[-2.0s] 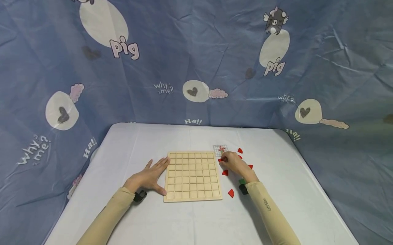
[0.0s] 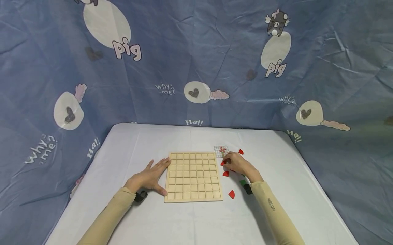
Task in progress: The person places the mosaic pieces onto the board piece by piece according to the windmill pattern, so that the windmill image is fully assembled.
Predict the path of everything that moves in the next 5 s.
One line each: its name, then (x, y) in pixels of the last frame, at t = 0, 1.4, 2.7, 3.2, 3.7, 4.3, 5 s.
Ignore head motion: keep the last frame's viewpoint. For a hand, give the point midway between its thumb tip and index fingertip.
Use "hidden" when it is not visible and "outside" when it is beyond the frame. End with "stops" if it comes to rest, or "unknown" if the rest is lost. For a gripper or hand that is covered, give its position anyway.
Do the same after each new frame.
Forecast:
red quarter-circle mosaic piece: (223, 163) (196, 160) (193, 162) stops
right hand: (219, 164) (192, 160) (189, 162) (189, 162) (193, 158) (217, 155) (229, 157)

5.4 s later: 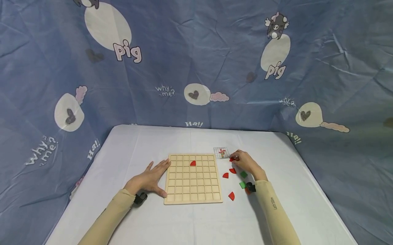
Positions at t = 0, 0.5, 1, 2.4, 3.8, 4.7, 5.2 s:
red quarter-circle mosaic piece: (232, 159) (232, 161) (232, 161) (232, 161) (230, 161) (230, 161) (222, 158)
right hand: (227, 159) (227, 161) (228, 162) (227, 161) (226, 161) (226, 162) (218, 160)

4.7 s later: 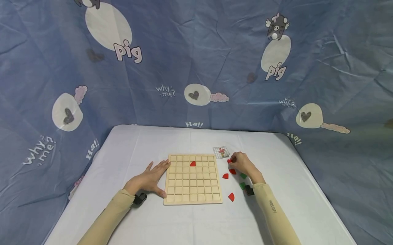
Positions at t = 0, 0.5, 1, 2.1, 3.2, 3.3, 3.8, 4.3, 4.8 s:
red quarter-circle mosaic piece: (230, 161) (222, 159) (206, 162) (192, 168) stops
right hand: (226, 162) (218, 161) (201, 163) (188, 169) (188, 168) (188, 168) (189, 168) (200, 164) (222, 164)

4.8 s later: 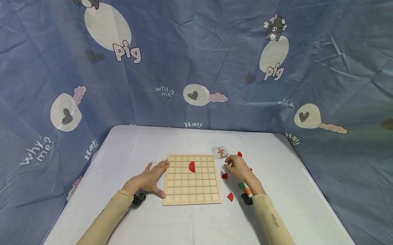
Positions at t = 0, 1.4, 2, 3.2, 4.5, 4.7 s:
right hand: (221, 164) (228, 171) (228, 170) (226, 169) stops

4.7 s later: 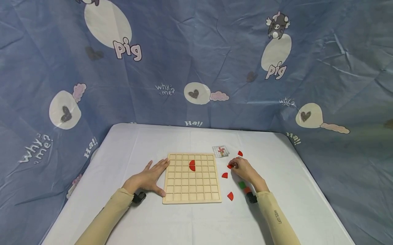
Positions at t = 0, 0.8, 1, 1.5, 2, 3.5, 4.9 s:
red quarter-circle mosaic piece: (225, 176) (225, 176) (225, 175) (224, 173) (223, 168) (199, 171) (199, 169)
right hand: (226, 167) (221, 175) (221, 175) (221, 174) (219, 169) (194, 171) (194, 169)

